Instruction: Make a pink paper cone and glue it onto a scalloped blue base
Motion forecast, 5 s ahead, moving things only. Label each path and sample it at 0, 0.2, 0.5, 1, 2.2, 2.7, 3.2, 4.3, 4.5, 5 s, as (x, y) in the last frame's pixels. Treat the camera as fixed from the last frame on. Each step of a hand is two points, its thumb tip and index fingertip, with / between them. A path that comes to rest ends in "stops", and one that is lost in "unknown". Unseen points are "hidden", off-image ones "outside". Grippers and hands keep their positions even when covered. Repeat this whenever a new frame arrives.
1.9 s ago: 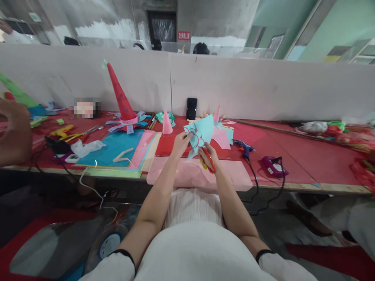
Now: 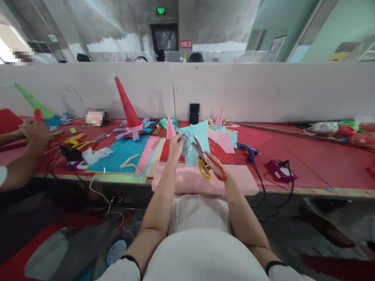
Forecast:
scissors with red and yellow handles: (203, 158) (205, 157) (207, 154) (207, 153) (205, 153) hidden hidden (204, 137) stops
blue paper flower with red outline: (187, 145) (190, 145) (193, 150) (196, 150) (197, 149) (195, 145) (191, 138) (195, 136) (195, 138) (197, 140)
light blue paper sheet: (198, 133) (197, 146) stops
left hand: (184, 137)/(181, 143) (188, 138)/(184, 144) (193, 141)/(186, 146) (196, 140)/(192, 145) (196, 141)/(196, 144) (194, 136)/(194, 139) (192, 132)/(192, 134) (191, 133)/(189, 139) (188, 133)/(189, 138) (189, 139)/(190, 143)
right hand: (204, 155)/(201, 163) (205, 155)/(202, 162) (207, 153)/(205, 159) (206, 153)/(208, 157) (202, 150)/(204, 153) unknown

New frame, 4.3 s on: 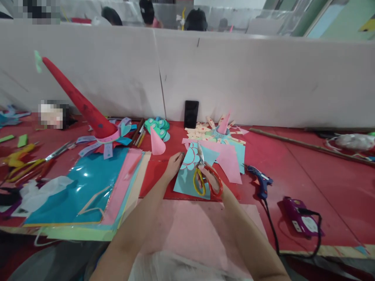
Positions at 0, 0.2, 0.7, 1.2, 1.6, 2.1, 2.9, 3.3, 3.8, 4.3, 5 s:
blue paper flower with red outline: (190, 158) (190, 159) (193, 160) (192, 158) (191, 158) (187, 158) (196, 152) (190, 156) (185, 157) (183, 157) (181, 155)
left hand: (184, 153)/(181, 160) (180, 152)/(181, 158) (182, 158)/(183, 163) (184, 153)/(184, 161) (183, 153)/(185, 158) (185, 155)/(181, 160) (193, 149)/(191, 151) (189, 149)/(188, 152) (186, 149)/(184, 152) (183, 149)/(183, 151) (182, 148)/(181, 150)
right hand: (198, 166)/(199, 172) (197, 166)/(199, 172) (200, 165)/(199, 172) (202, 162)/(199, 171) (201, 166)/(200, 171) (196, 168)/(199, 171) (206, 164)/(204, 166) (202, 166)/(200, 167) (199, 168)/(197, 168) (198, 170)/(197, 170) (199, 174)/(195, 169)

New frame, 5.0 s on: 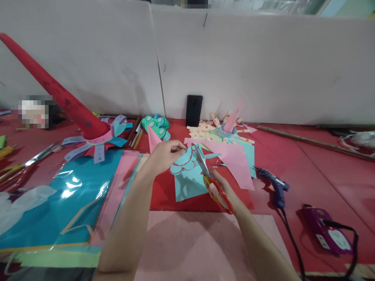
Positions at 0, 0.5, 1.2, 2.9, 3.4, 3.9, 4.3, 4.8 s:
blue paper flower with red outline: (186, 160) (192, 164) (192, 164) (192, 164) (192, 164) (190, 165) (187, 165) (185, 163)
left hand: (186, 150)/(185, 154) (193, 154)/(191, 158) (193, 154)/(191, 158) (192, 153)/(191, 158) (192, 154)/(191, 158) (192, 154)/(190, 158) (190, 155)/(190, 157) (188, 153)/(188, 155)

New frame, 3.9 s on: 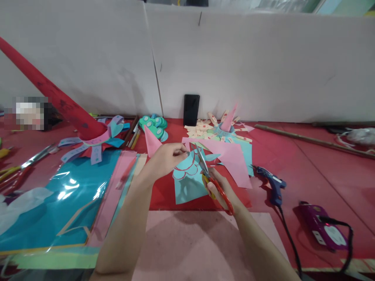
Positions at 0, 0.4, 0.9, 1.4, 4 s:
blue paper flower with red outline: (186, 165) (184, 164) (181, 163) (179, 163) (208, 168)
left hand: (188, 153)/(186, 158) (186, 154)/(186, 156) (184, 153)/(185, 154) (183, 153)/(183, 154) (203, 157)/(200, 161)

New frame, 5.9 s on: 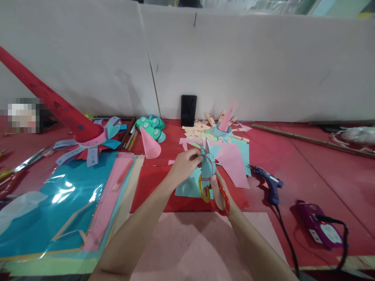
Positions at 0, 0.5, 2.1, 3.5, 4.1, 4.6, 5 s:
scissors with red and yellow handles: (209, 175) (209, 175) (208, 173) hidden (201, 176) stops
blue paper flower with red outline: (207, 167) (203, 168) (194, 167) (182, 162) (195, 164) (196, 167) (197, 168)
left hand: (202, 157)/(199, 162) (200, 154)/(199, 158) (195, 153)/(195, 157) (185, 149)/(184, 154) (192, 157)/(194, 160) (193, 159)/(195, 162) (193, 161)/(195, 162)

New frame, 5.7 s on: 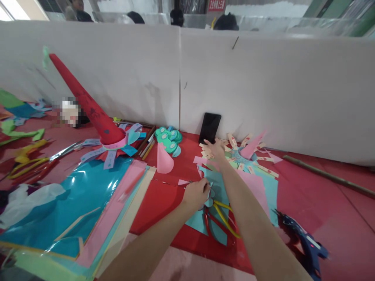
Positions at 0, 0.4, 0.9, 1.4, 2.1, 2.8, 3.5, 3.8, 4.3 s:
scissors with red and yellow handles: (214, 209) (214, 209) (214, 209) (214, 209) (211, 206) (208, 203) (241, 194) (241, 194) (243, 199)
blue paper flower with red outline: (209, 195) (209, 194) (209, 194) (209, 192) (201, 179) (195, 177) (195, 178) stops
left hand: (206, 184)/(207, 186) (206, 184)/(207, 186) (206, 183)/(207, 185) (206, 182)/(209, 183) (197, 171)/(194, 170) (189, 170)/(188, 171) (190, 171)/(189, 172) (191, 172)/(189, 173) (193, 173)/(188, 173)
right hand: (204, 139)/(209, 138) (204, 140)/(209, 139) (217, 136)/(214, 139) (231, 179)/(222, 180) (216, 198)/(214, 193) (215, 203)/(214, 197) (249, 197)/(245, 190) (239, 196)/(240, 190) (234, 188)/(228, 184)

